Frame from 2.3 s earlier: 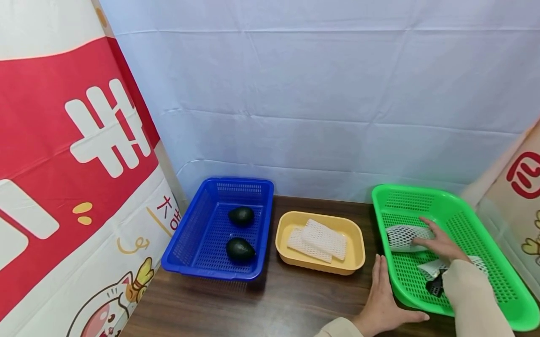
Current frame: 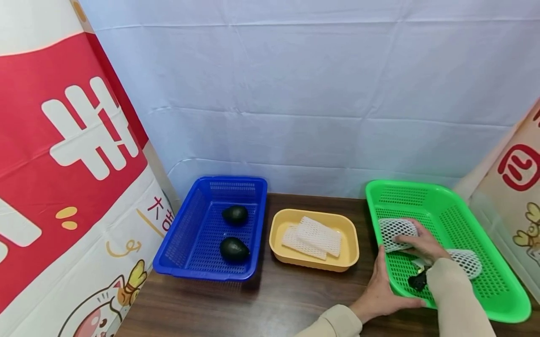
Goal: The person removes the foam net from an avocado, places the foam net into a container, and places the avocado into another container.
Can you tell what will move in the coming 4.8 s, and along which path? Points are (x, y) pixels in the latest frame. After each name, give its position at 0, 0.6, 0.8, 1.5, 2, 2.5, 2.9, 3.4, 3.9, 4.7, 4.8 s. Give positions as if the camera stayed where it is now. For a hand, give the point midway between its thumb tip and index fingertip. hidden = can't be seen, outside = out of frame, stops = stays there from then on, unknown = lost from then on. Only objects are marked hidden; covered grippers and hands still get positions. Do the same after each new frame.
dark green avocado: (400, 232) (400, 231) (401, 230) (403, 218) (409, 212) (403, 207) (388, 218) (368, 233) (358, 240) (350, 244) (349, 245)
white foam net: (398, 233) (398, 232) (398, 231) (399, 219) (404, 213) (398, 208) (384, 219) (364, 234) (354, 240) (347, 245) (346, 246)
right hand: (400, 227) (401, 226) (402, 224) (405, 213) (412, 207) (406, 205) (393, 214) (373, 230) (364, 238) (357, 242) (356, 242)

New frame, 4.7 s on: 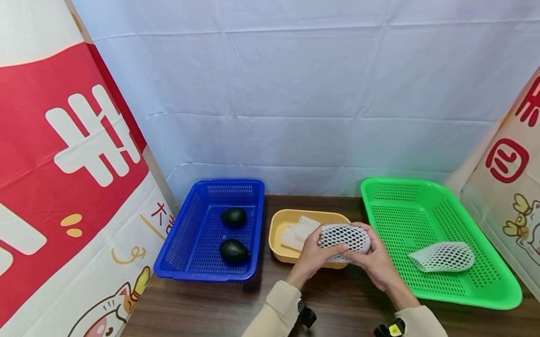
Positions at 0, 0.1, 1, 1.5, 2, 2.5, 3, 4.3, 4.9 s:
dark green avocado: (348, 240) (347, 240) (331, 247) (323, 263) (312, 286) (306, 304) stops
white foam net: (344, 241) (343, 241) (332, 248) (324, 264) (313, 287) (309, 306) stops
left hand: (348, 235) (347, 235) (334, 243) (326, 257) (316, 282) (312, 297) (308, 303) (286, 295) (294, 301)
right hand: (354, 238) (353, 238) (348, 242) (340, 260) (329, 282) (324, 297) (322, 303) (328, 302) (329, 301)

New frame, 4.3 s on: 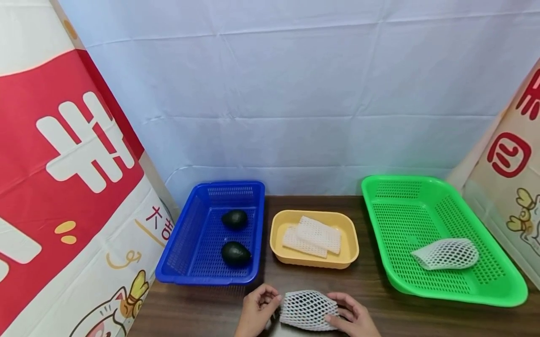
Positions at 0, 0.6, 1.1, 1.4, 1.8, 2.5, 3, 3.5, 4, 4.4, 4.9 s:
dark green avocado: (308, 309) (308, 308) (305, 307) (302, 307) (296, 306) (290, 301) (287, 297) (282, 293) (272, 287) (258, 273) (234, 256)
white foam net: (308, 310) (310, 309) (311, 308) (311, 309) (316, 309) (316, 304) (325, 298) (337, 287) (336, 269) (333, 253) (330, 238)
left hand: (289, 297) (297, 302) (300, 302) (300, 303) (298, 305) (295, 299) (294, 295) (286, 291) (275, 286) (263, 272) (239, 256)
right hand: (332, 303) (332, 301) (333, 303) (333, 303) (338, 300) (340, 301) (346, 296) (357, 285) (356, 266) (351, 255) (347, 238)

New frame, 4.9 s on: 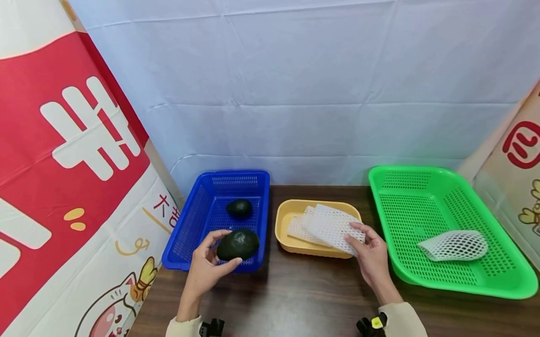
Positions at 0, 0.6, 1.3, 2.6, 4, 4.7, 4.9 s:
dark green avocado: (238, 245) (227, 232) (218, 210) (224, 209) (223, 223) stops
white foam net: (335, 229) (325, 219) (318, 223) stops
left hand: (243, 246) (231, 232) (225, 208) (230, 209) (231, 220) stops
right hand: (352, 229) (341, 218) (332, 221) (330, 222) (328, 224) (326, 228) (325, 227)

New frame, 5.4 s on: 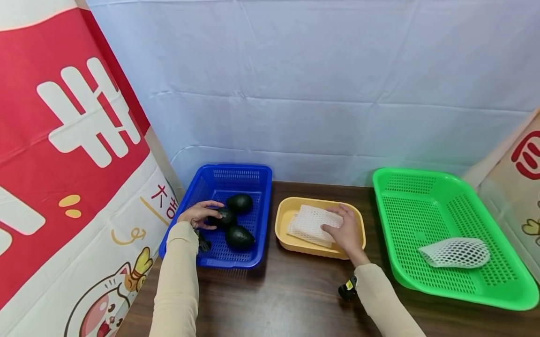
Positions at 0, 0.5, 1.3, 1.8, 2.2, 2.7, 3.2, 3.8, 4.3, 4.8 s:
left hand: (229, 211) (228, 211) (225, 210) (224, 203) (229, 189) (247, 185) (271, 199) (305, 215) (329, 225) (355, 241)
right hand: (331, 218) (331, 219) (335, 217) (336, 216) (335, 215) (332, 217) (335, 220) (346, 220) (363, 221) (382, 221)

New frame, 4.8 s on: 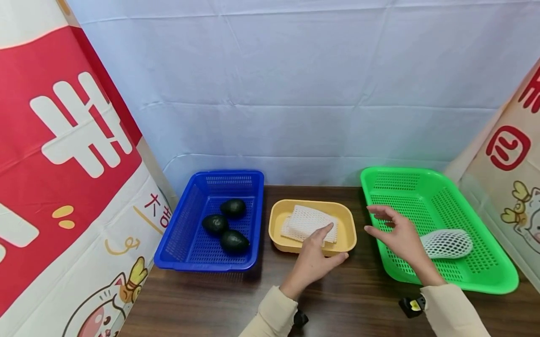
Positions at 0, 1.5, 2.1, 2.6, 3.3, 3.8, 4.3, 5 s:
avocado wrapped in white foam net: (444, 243) (444, 243) (444, 243) (444, 243) (444, 243) (444, 243) (434, 243) (431, 241)
left hand: (346, 237) (392, 253) (405, 260) unknown
right hand: (371, 217) (417, 220) (429, 224) (437, 228) (448, 228) (447, 231) (444, 237) (436, 236)

